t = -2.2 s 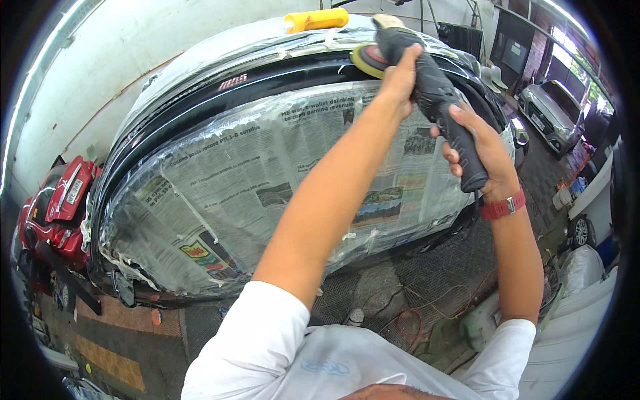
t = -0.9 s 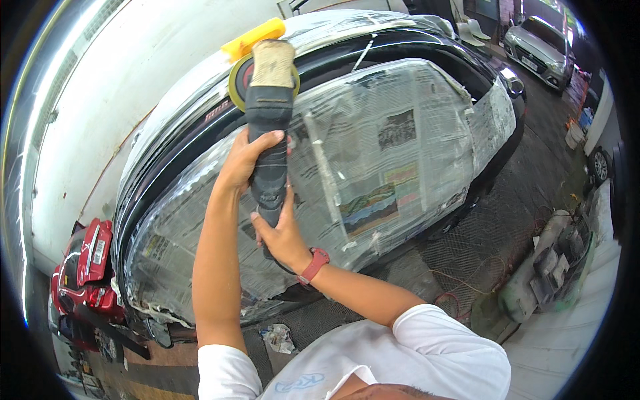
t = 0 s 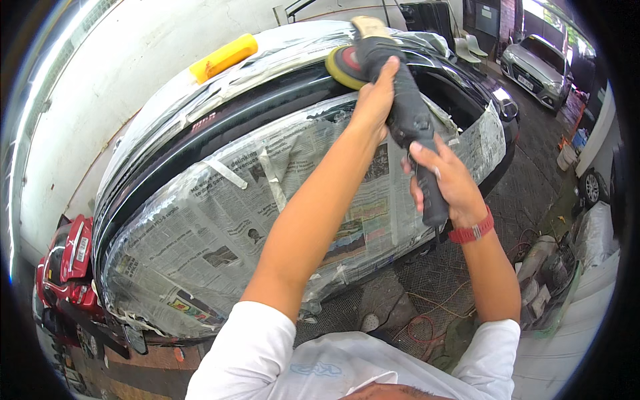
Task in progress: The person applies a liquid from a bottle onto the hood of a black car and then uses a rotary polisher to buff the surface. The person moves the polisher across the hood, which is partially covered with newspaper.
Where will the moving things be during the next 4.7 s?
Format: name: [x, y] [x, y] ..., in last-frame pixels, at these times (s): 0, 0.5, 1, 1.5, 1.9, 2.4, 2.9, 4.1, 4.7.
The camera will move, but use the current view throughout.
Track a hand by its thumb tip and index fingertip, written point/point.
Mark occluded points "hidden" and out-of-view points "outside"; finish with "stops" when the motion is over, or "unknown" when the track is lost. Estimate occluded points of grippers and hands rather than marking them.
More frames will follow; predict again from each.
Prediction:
black rotary polisher with yellow pad: [402, 102] [223, 154] [451, 78] [478, 78] [360, 83] [419, 96] [438, 106] [451, 121] [457, 115]
left hand: [390, 57]/[401, 77] [190, 130]/[232, 120] [444, 45]/[451, 60] [474, 56]/[479, 66] [360, 77]/[367, 79] [429, 101]/[423, 103] [447, 108]/[437, 111] [467, 120]/[447, 120] [471, 111]/[453, 113]
right hand: [411, 145]/[407, 141] [285, 214]/[287, 151] [478, 97]/[475, 80] [493, 89]/[493, 80] [412, 135]/[407, 91] [429, 162]/[444, 135] [434, 155]/[452, 138] [440, 142]/[453, 142] [444, 139]/[458, 137]

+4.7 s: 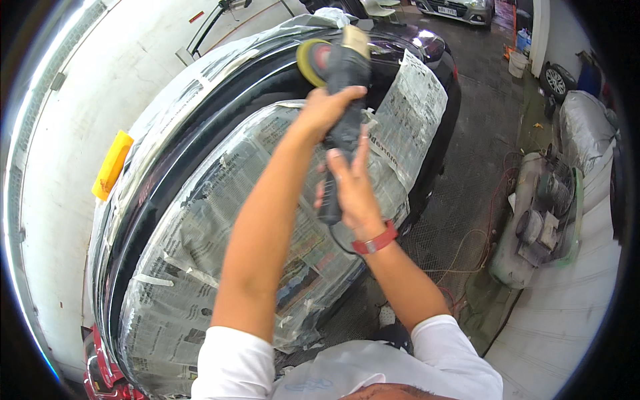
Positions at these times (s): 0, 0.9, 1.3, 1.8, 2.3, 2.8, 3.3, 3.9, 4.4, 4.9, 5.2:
black rotary polisher with yellow pad: [344, 105] [316, 128] [181, 216] [320, 100] [345, 40] [210, 118] [137, 268] [330, 40] [212, 109] [166, 246] [285, 107]
left hand: [359, 91]/[346, 100] [335, 117]/[319, 122] [172, 202]/[194, 194] [322, 79]/[330, 85] [324, 13]/[343, 25] [177, 98]/[218, 86] [116, 261]/[135, 235] [310, 17]/[340, 24] [193, 95]/[229, 80] [176, 257]/[187, 226] [292, 107]/[296, 95]
right hand: [329, 152]/[358, 130] [286, 183]/[321, 158] [222, 287]/[229, 221] [350, 156]/[364, 117] [366, 47]/[372, 36] [233, 139]/[249, 90] [196, 314]/[171, 242] [351, 43]/[358, 25] [234, 127]/[246, 78] [246, 302]/[208, 234] [336, 172]/[341, 116]

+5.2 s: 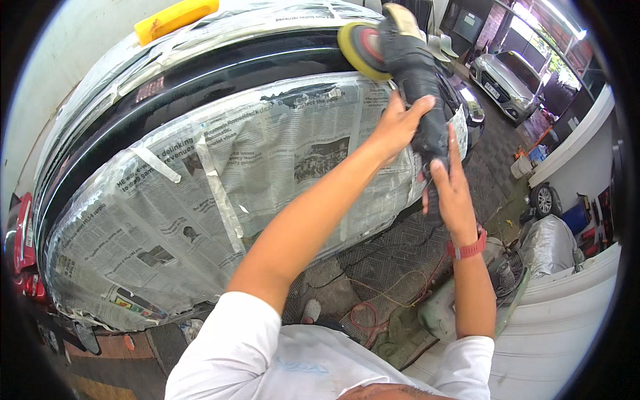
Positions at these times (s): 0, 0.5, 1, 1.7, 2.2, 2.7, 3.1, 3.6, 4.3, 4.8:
black rotary polisher with yellow pad: [419, 92] [429, 107] [205, 157] [428, 119] [352, 113] [156, 167] [357, 108] [445, 100] [182, 127] [446, 81]
left hand: [430, 97]/[420, 88] [442, 112]/[427, 107] [206, 142]/[230, 134] [443, 119]/[420, 114] [370, 110]/[352, 99] [159, 166]/[171, 153] [375, 105]/[360, 100] [459, 84]/[447, 95] [152, 100]/[193, 86] [445, 51]/[443, 67]
right hand: [434, 162]/[449, 128] [423, 167]/[444, 144] [251, 257]/[265, 185] [414, 146]/[429, 145] [311, 176]/[354, 153] [193, 268]/[211, 204] [343, 192]/[378, 155] [450, 130]/[462, 121] [265, 215]/[258, 120] [467, 114]/[467, 93]

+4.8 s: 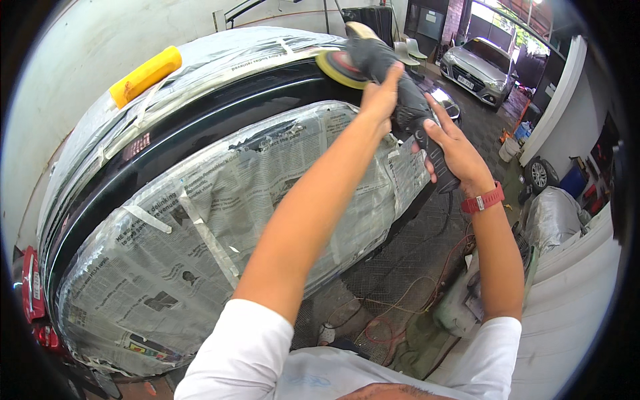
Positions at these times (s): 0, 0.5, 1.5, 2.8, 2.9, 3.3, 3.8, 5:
black rotary polisher with yellow pad: [400, 92] [374, 122] [86, 255] [57, 331] [60, 331] [104, 271] [119, 248] [160, 205]
left hand: [394, 62]/[398, 78] [385, 115]/[377, 118] [57, 224]/[88, 199] [44, 319]/[54, 298] [49, 324]/[60, 304] [84, 248]/[118, 236] [111, 233]/[139, 220] [172, 234]/[161, 194]
right hand: [423, 121]/[422, 98] [390, 190]/[404, 156] [111, 332]/[112, 254] [93, 383]/[78, 333] [103, 387]/[90, 339] [122, 339]/[138, 293] [128, 318]/[144, 283] [131, 281]/[142, 260]

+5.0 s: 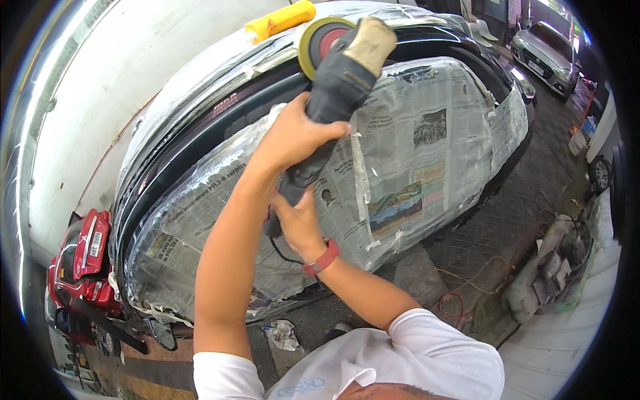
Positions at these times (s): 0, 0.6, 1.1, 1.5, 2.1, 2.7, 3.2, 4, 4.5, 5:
black rotary polisher with yellow pad: [328, 110] [219, 175] [136, 264] [160, 245] [227, 156] [116, 290] [117, 296] [135, 250] [117, 299] [138, 265]
left hand: [347, 130]/[321, 106] [230, 196]/[220, 169] [138, 267]/[143, 258] [146, 225]/[170, 217] [211, 111]/[255, 116] [100, 278]/[114, 261] [105, 286]/[121, 274] [114, 215]/[145, 201] [110, 294]/[125, 285] [133, 279]/[141, 265]
right hand: [270, 189]/[285, 171] [203, 254]/[214, 230] [161, 313]/[165, 277] [183, 304]/[189, 250] [224, 236]/[261, 177] [124, 323]/[126, 284] [130, 332]/[129, 295] [130, 301]/[147, 259] [136, 339]/[134, 309] [158, 313]/[165, 296]

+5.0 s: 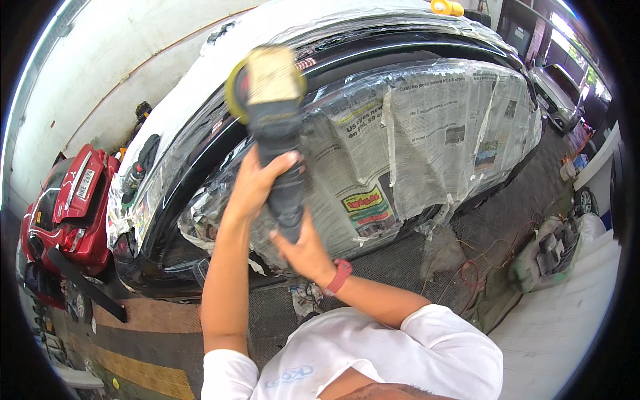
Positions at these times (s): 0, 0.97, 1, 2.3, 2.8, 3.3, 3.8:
black rotary polisher with yellow pad: [279, 145] [242, 173] [231, 182] [399, 105] [218, 197] [251, 174] [423, 84]
left hand: [293, 155]/[289, 144] [258, 189]/[253, 174] [248, 197]/[245, 183] [420, 110]/[384, 88] [230, 217]/[227, 202] [257, 181]/[262, 168] [440, 62]/[424, 77]
right hand: [275, 233]/[291, 205] [247, 252]/[258, 225] [242, 258]/[251, 231] [352, 159]/[351, 160] [231, 278]/[238, 257] [263, 259]/[290, 213] [424, 130]/[427, 129]

